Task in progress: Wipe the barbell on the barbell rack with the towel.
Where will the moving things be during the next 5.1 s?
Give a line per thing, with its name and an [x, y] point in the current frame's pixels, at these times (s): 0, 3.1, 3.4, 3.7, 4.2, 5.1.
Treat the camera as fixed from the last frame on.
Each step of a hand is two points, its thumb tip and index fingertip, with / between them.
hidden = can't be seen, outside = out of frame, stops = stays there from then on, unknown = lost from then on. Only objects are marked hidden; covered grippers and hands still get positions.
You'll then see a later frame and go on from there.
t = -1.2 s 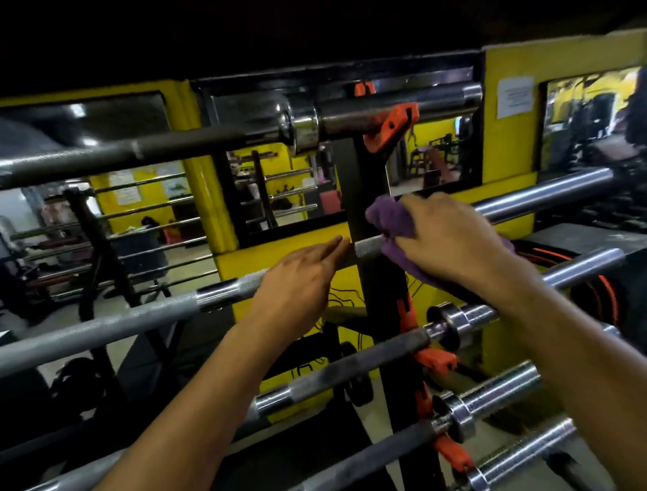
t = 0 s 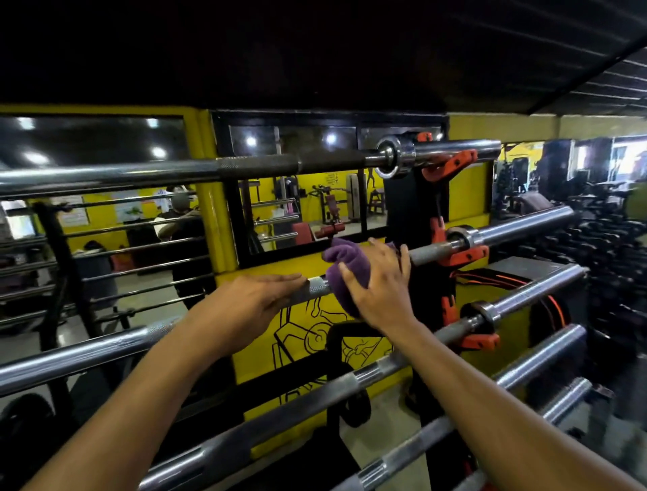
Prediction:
purple towel: [350, 271] [364, 289] [375, 285] [377, 335] [352, 291] [361, 340]
left hand: [288, 294]/[310, 267] [286, 296]/[303, 275] [290, 296]/[302, 274] [297, 293]/[301, 276] [275, 318]/[287, 278] [270, 328]/[286, 280]
right hand: [341, 267]/[353, 250] [380, 260]/[373, 264] [378, 273]/[370, 272] [371, 271]/[358, 308] [308, 268]/[318, 263] [357, 293]/[345, 305]

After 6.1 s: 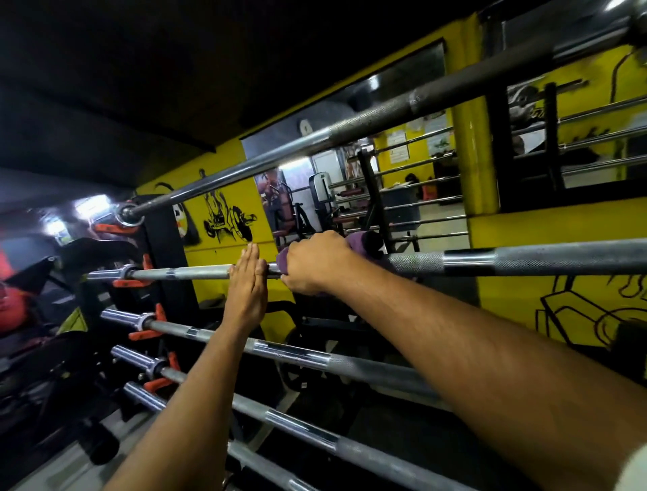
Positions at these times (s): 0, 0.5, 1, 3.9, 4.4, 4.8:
purple towel: [329, 251] [371, 252] [399, 263] hidden hidden [242, 277]
right hand: [287, 274]/[299, 254] [306, 267]/[328, 254] [336, 268]/[369, 243] unknown

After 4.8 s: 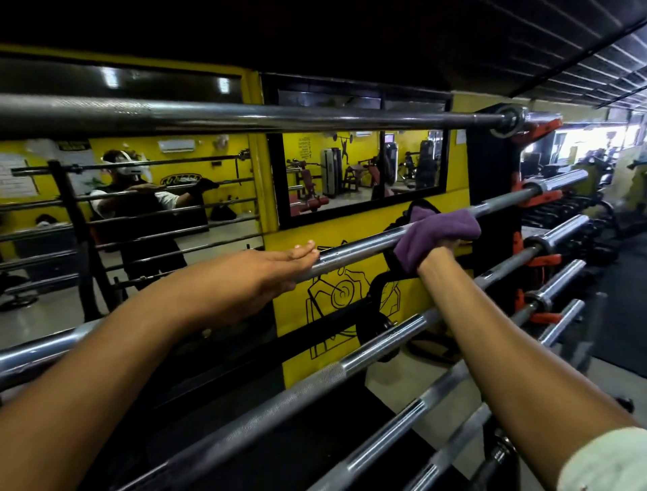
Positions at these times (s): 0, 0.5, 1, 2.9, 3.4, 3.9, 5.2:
purple towel: [433, 235] [447, 244] [359, 278] hidden hidden hidden [256, 306]
left hand: [288, 281]/[327, 246] [257, 301]/[303, 260] [227, 308]/[274, 275] [229, 309]/[269, 278] [223, 311]/[264, 280] [230, 304]/[266, 280] outside/[12, 333]
right hand: [459, 280]/[404, 296] [464, 203]/[456, 201] [318, 241]/[321, 244] unknown

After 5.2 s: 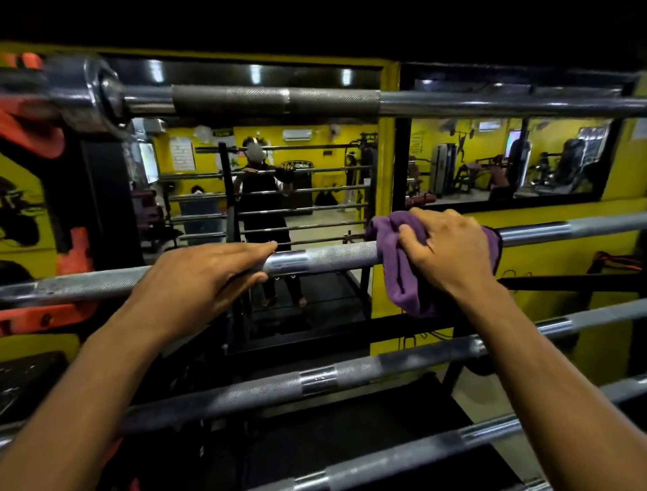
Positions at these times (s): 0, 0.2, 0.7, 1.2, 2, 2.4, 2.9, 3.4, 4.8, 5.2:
purple towel: [420, 263] [329, 280] [422, 261] outside hidden hidden hidden hidden outside [252, 253]
left hand: [261, 274]/[277, 243] [263, 277]/[279, 247] [265, 278]/[279, 243] outside/[385, 402] unknown
right hand: [395, 223]/[401, 228] [309, 247]/[322, 242] [422, 232]/[420, 233] [424, 426]/[401, 424] unknown

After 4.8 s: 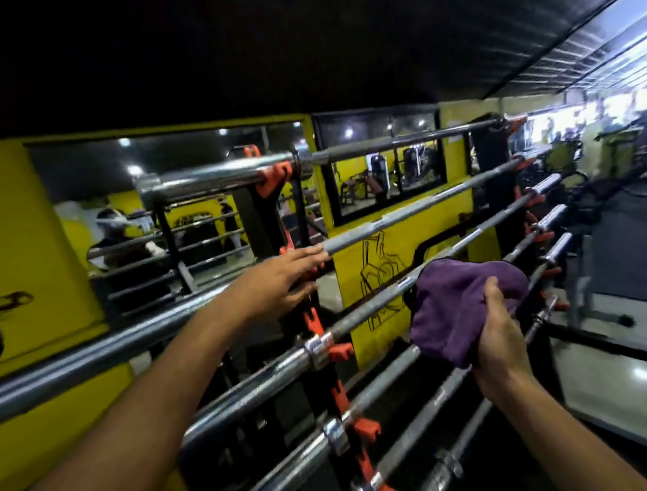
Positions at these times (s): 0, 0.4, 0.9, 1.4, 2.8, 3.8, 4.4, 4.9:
purple towel: [460, 307] [388, 212] [380, 219] [393, 242] [402, 206] [384, 214] [386, 245] [346, 242]
left hand: [318, 279]/[325, 251] [300, 254]/[309, 241] [300, 252]/[313, 238] [299, 253]/[313, 239] [336, 241]/[350, 231] [335, 242]/[345, 229] [337, 239]/[345, 228] unknown
right hand: [484, 273]/[453, 284] [371, 220]/[379, 213] [364, 215]/[371, 224] [400, 234]/[388, 240] [419, 202]/[402, 206] [407, 203]/[395, 208] [402, 217]/[392, 224] [334, 230]/[334, 226]

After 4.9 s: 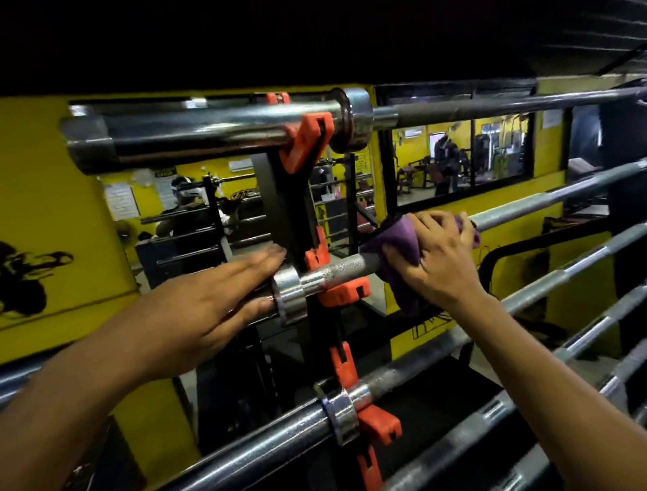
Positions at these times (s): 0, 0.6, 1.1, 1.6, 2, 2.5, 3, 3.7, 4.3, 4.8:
purple towel: [409, 253] [419, 241] [454, 240] [410, 307] [408, 246] [395, 257] [320, 281] [301, 218] [260, 283] [303, 421]
right hand: [394, 232]/[394, 225] [405, 227]/[408, 232] [431, 238]/[441, 220] [421, 292]/[412, 286] [443, 231]/[406, 241] [409, 242]/[380, 255] [286, 277]/[293, 235] [269, 220]/[273, 194] [231, 276]/[262, 279] [345, 397]/[340, 377]

